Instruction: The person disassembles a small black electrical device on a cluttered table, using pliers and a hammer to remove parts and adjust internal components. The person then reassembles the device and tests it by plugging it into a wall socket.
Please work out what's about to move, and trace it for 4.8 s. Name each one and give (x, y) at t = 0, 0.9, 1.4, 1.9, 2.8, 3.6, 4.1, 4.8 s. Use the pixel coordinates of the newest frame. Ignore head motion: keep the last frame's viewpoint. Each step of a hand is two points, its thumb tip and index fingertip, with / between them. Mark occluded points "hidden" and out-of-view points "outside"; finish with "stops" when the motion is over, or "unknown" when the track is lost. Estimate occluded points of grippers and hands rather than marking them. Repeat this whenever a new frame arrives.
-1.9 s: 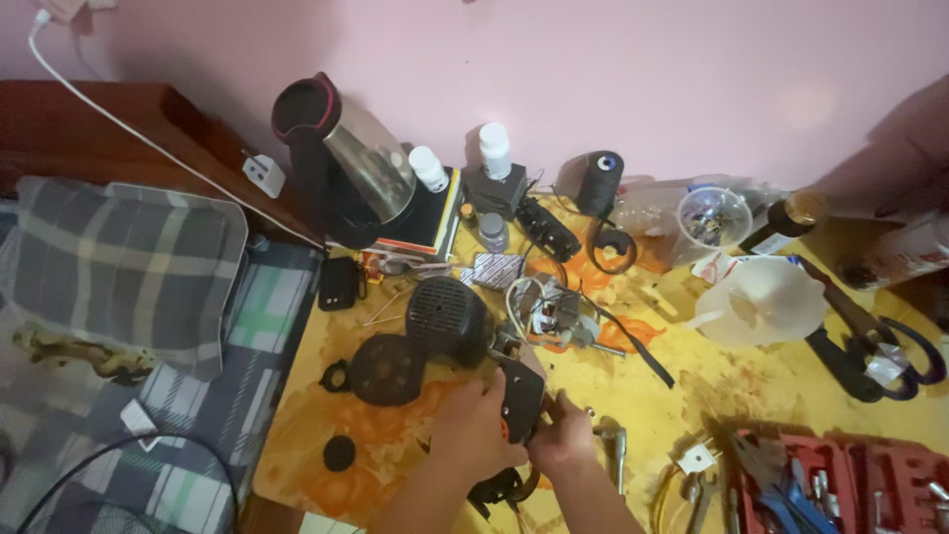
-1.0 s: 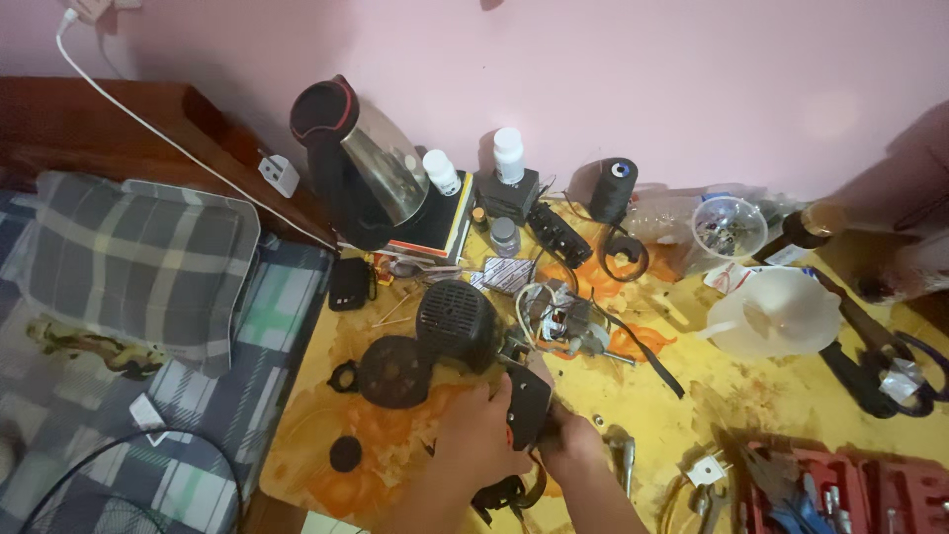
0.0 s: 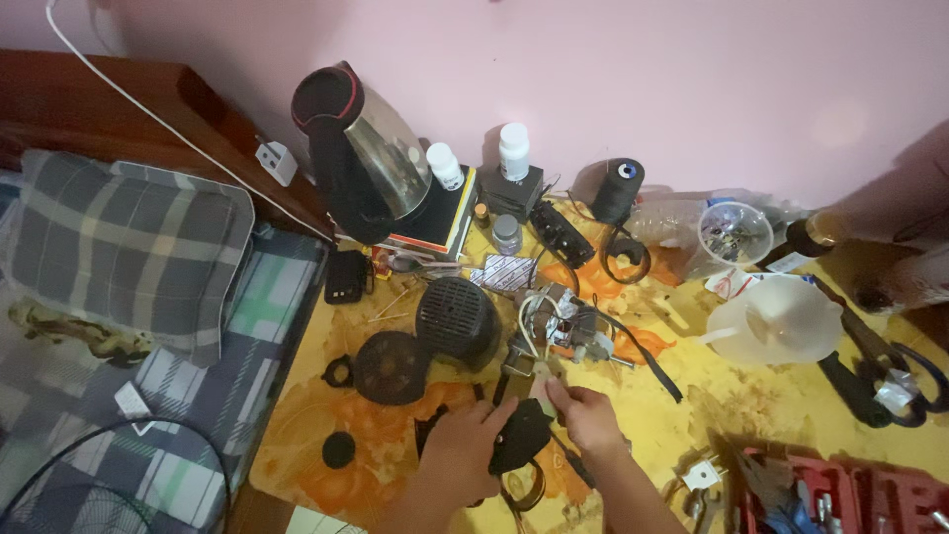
metal fan motor with bracket: (564, 329) (575, 309) (581, 313) (568, 335) (420, 451) stops
left hand: (490, 491)/(506, 403) (522, 469)/(526, 397) (495, 455)/(514, 385) (501, 441)/(513, 385) (495, 459)/(490, 408) (501, 463)/(489, 415) (516, 469)/(495, 411) (462, 363)/(493, 385)
right hand: (549, 382)/(551, 406) (562, 344)/(573, 383) (560, 343)/(564, 371) (557, 359)/(556, 379) (577, 417)/(576, 413) (575, 463)/(580, 442) (580, 452)/(586, 436) (488, 458)/(488, 437)

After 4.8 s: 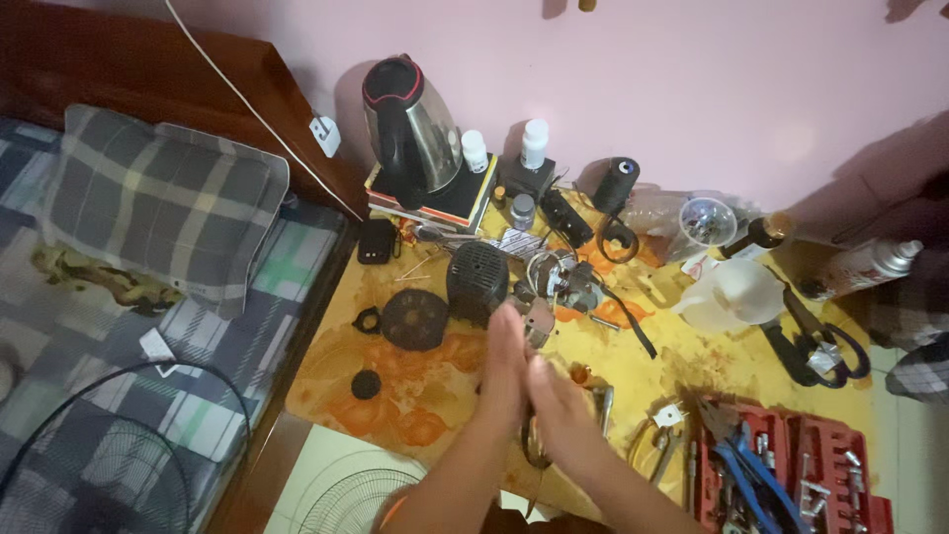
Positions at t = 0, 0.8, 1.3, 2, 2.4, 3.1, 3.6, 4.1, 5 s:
black plastic housing with orange dial: (527, 370) (521, 383) (527, 381) (550, 388) (580, 398) (569, 386) (579, 384) (575, 401) (570, 397)
left hand: (504, 299)/(520, 325) (513, 366)/(502, 349) (513, 371)/(507, 371) (542, 386)/(530, 383) (575, 399)/(561, 393) (554, 380)/(545, 382) (567, 379)/(563, 379) (607, 377)/(639, 379) (559, 420)/(542, 360)
right hand: (537, 355)/(525, 353) (540, 366)/(552, 364) (545, 382)/(550, 379) (569, 378)/(560, 358) (597, 392)/(598, 368) (591, 426)/(601, 420) (625, 432)/(632, 453) (664, 359)/(624, 351) (616, 429)/(629, 413)

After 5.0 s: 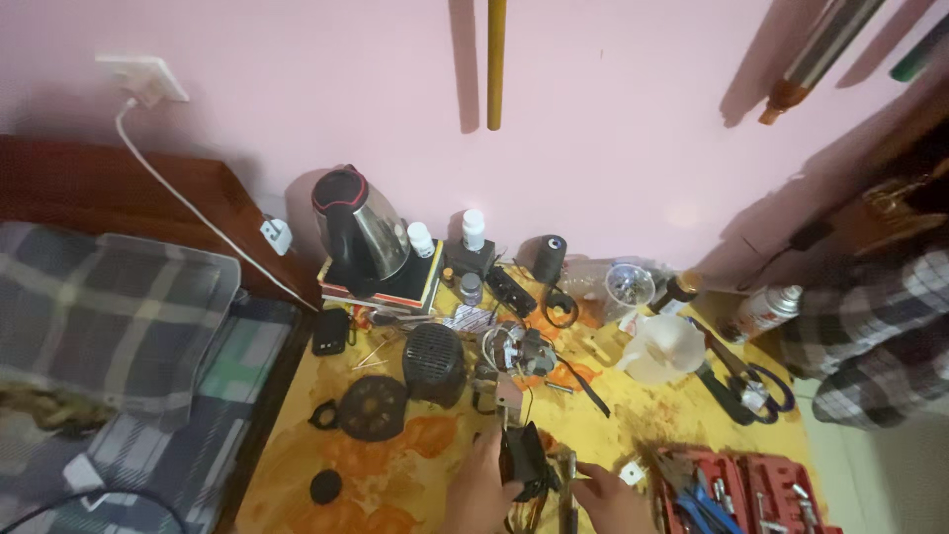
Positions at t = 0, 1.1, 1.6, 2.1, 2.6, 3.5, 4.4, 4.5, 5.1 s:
black plastic housing with orange dial: (525, 460) (517, 448) (522, 460) (526, 455) (526, 452) (511, 456) (503, 459) (501, 458) (499, 472)
left hand: (516, 485)/(494, 427) (520, 449)/(509, 452) (515, 450)/(503, 455) (517, 448)/(504, 448) (512, 439)/(503, 447) (483, 409)/(480, 407) (488, 415)/(486, 408) (484, 416)/(483, 409) (475, 454)/(475, 446)
right hand: (574, 485)/(584, 467) (524, 471)/(544, 409) (548, 489)/(552, 471) (557, 442)/(561, 431) (548, 451)/(542, 436) (567, 531)/(565, 521) outside/(521, 533) outside outside/(509, 531)

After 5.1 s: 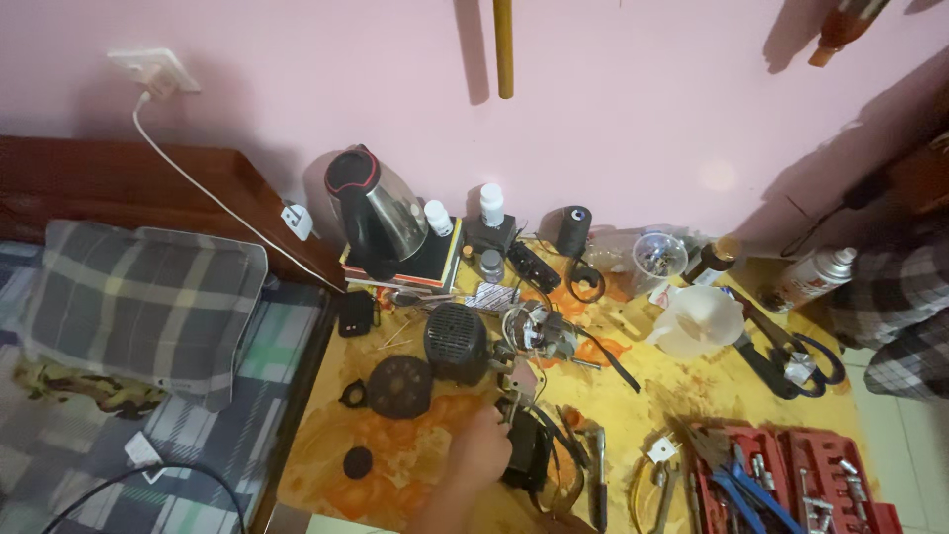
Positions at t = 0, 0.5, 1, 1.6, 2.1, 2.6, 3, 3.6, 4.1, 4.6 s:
black plastic housing with orange dial: (526, 451) (518, 449) (528, 448) (527, 450) (524, 451) (555, 437) (562, 430) (562, 432) (548, 440) (557, 438)
black power cord: (560, 481) (560, 481) (560, 481) (560, 481) (560, 481) (560, 481) (560, 481) (560, 481) (520, 417) (513, 410)
left hand: (501, 434)/(502, 425) (498, 430)/(493, 434) (506, 427)/(498, 434) (506, 428)/(498, 438) (507, 426)/(502, 442) (517, 465)/(502, 462) (553, 437)/(536, 392) (559, 445)/(560, 402) (504, 440)/(494, 433) (533, 453)/(517, 437)
right hand: (542, 529)/(539, 508) (550, 498)/(548, 488) (593, 439)/(576, 428) (568, 475)/(570, 469) (541, 439)/(549, 440) (608, 421)/(604, 425) (589, 427)/(590, 432) (563, 415)/(589, 440) (579, 412)/(595, 421) (583, 412)/(598, 421)

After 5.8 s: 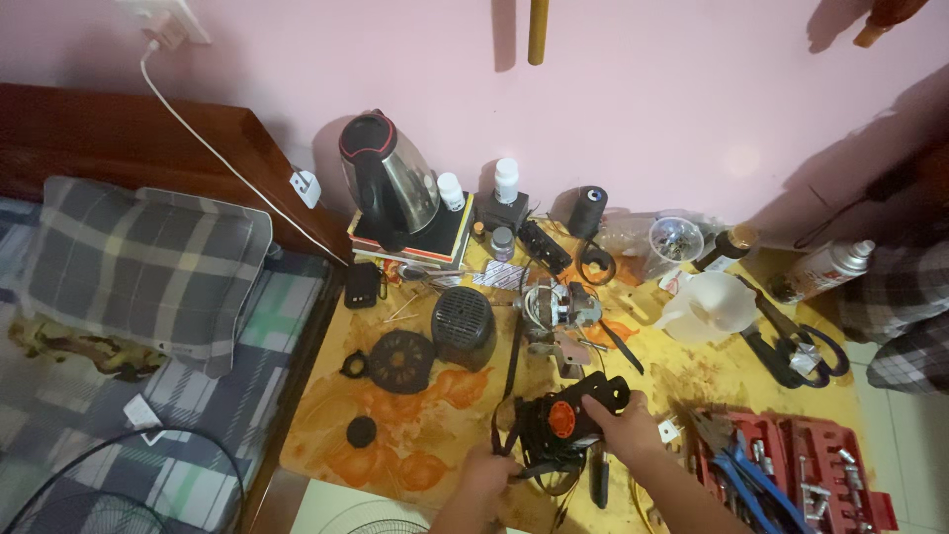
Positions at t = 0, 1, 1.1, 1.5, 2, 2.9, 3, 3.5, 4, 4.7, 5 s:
black power cord: (503, 433) (499, 427) (496, 427) (514, 437) (512, 408) (507, 403) (506, 404) (509, 395) (514, 387) (515, 415) (521, 425)
left hand: (517, 466)/(512, 469) (503, 451)/(492, 440) (496, 451)/(488, 442) (517, 477)/(512, 464) (544, 462)/(531, 433) (513, 463)/(519, 443) (511, 462)/(518, 447) (516, 431)/(501, 424) (515, 418)/(502, 407) (547, 452)/(541, 431) (537, 475)/(522, 472)
right hand: (584, 401)/(619, 410) (595, 390)/(616, 401) (597, 385)/(612, 395) (600, 378)/(608, 395) (593, 380)/(603, 412) (602, 388)/(607, 394) (604, 387)/(607, 392) (597, 389)/(602, 390) (595, 388)/(601, 398) (599, 390)/(612, 413) (601, 387)/(612, 411)

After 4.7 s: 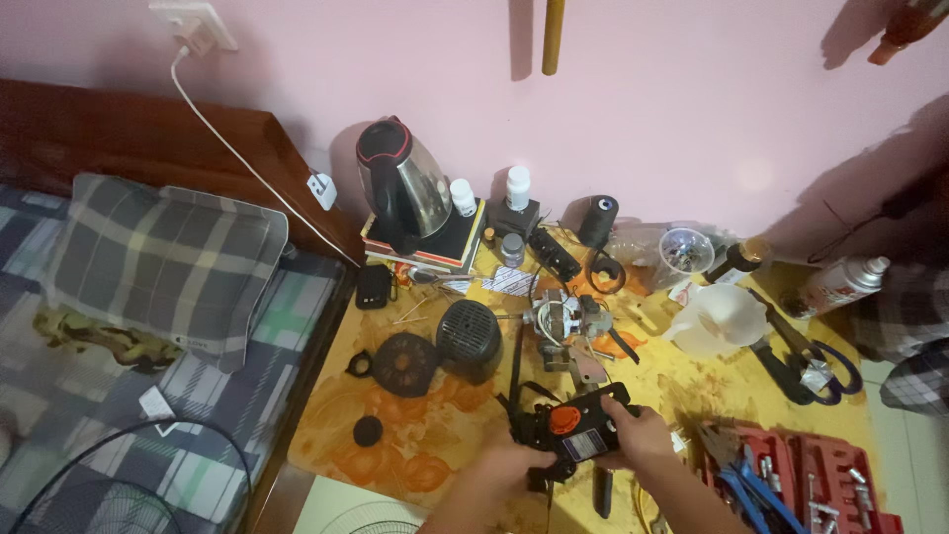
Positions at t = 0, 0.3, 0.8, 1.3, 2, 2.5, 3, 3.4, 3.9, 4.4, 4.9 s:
black power cord: (520, 418) (525, 429) (521, 426) (520, 418) (520, 414) (518, 403) (523, 394) (524, 388) (525, 386) (526, 389) (518, 411)
left hand: (551, 458)/(546, 437) (541, 481)/(526, 478) (533, 448)/(519, 465) (539, 447)/(534, 461) (543, 443)/(525, 457) (538, 423)/(524, 439) (518, 413)/(509, 412) (515, 413)/(511, 409) (517, 404)/(514, 400) (517, 400)/(509, 403) (507, 421)/(515, 414)
right hand: (605, 398)/(618, 422) (607, 394)/(618, 420) (606, 396)/(610, 428) (607, 398)/(618, 425) (602, 401)/(619, 413) (589, 405)/(605, 412) (589, 405)/(614, 401) (589, 410)/(618, 395) (593, 412)/(622, 395) (594, 405)/(623, 383) (601, 395)/(618, 387)

